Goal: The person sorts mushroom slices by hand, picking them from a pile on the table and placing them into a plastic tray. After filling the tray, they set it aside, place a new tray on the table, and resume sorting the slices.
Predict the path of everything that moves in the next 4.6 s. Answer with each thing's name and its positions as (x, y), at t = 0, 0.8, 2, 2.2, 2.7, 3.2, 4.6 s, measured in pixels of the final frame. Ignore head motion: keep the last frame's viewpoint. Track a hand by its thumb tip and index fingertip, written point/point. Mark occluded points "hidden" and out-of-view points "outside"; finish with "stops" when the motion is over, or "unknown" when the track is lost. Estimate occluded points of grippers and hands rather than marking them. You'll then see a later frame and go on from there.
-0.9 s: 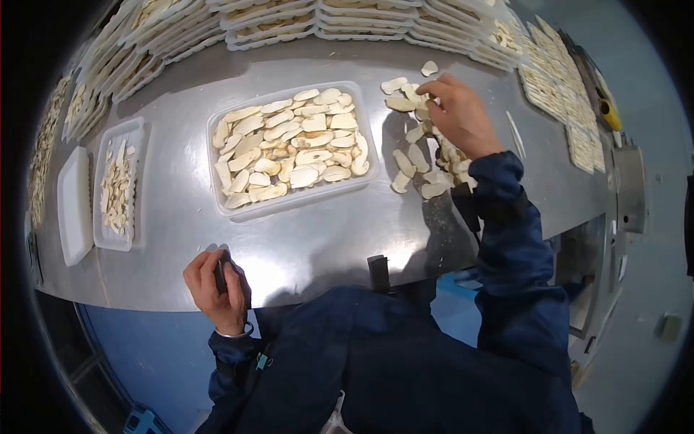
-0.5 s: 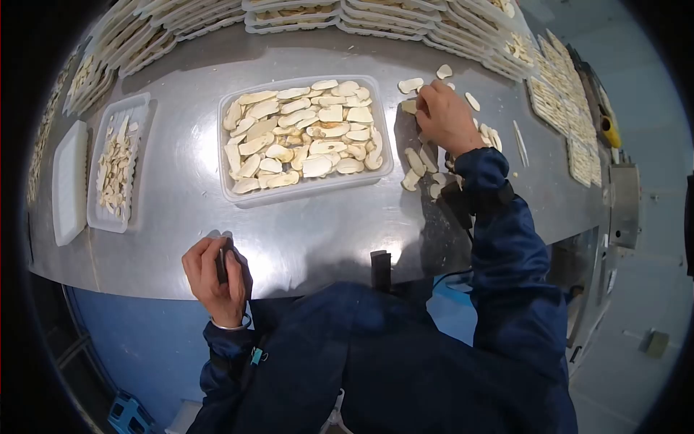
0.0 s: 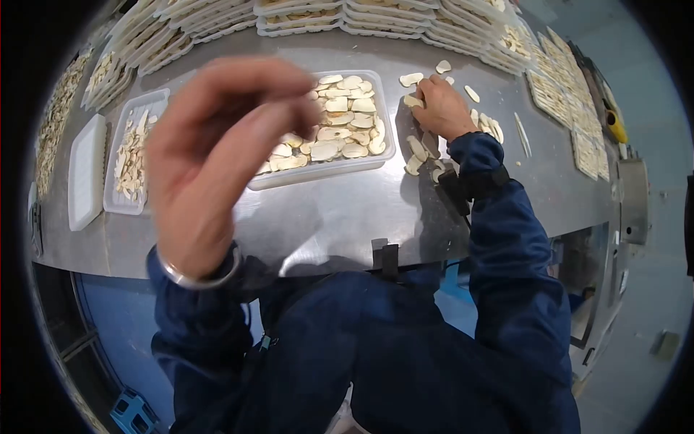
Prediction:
small stack of pale mushroom slices: (411, 79) (413, 79) (388, 152) (386, 162) (397, 166) (399, 170) (401, 179)
pale mushroom slice: hidden hidden (440, 95) (428, 118) (402, 174) hidden hidden
pale mushroom slice: hidden hidden hidden hidden (449, 92) (470, 101) (402, 183)
left hand: (261, 122)/(296, 99) (410, 148)/(422, 155) (403, 146)/(420, 150) (388, 125)/(408, 125) (409, 156)/(419, 151) (416, 169)/(425, 161) (412, 163)/(425, 165)
right hand: (419, 106)/(422, 97) (419, 76)/(414, 69) (440, 95)/(443, 102) (436, 116)/(431, 115) (449, 99)/(460, 97) (475, 113)/(469, 109) (437, 124)/(442, 120)

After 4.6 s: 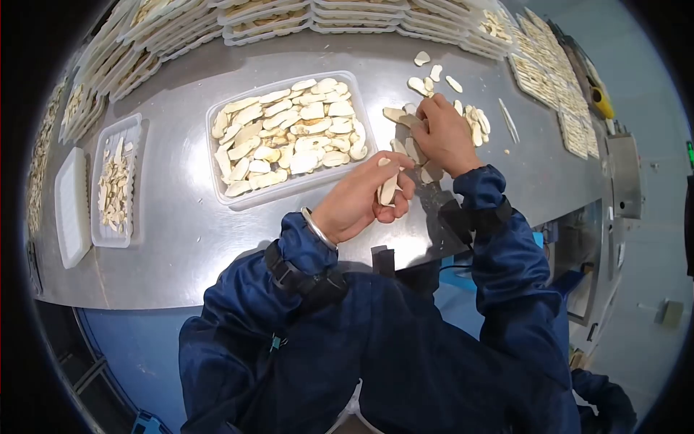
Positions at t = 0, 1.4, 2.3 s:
small stack of pale mushroom slices: (387, 186) (382, 171) (407, 201)
left hand: (398, 168)/(411, 168) (377, 140)/(406, 143) (421, 212)/(427, 208)
right hand: (420, 121)/(425, 116) (447, 108)/(449, 106) (424, 159)/(428, 144)

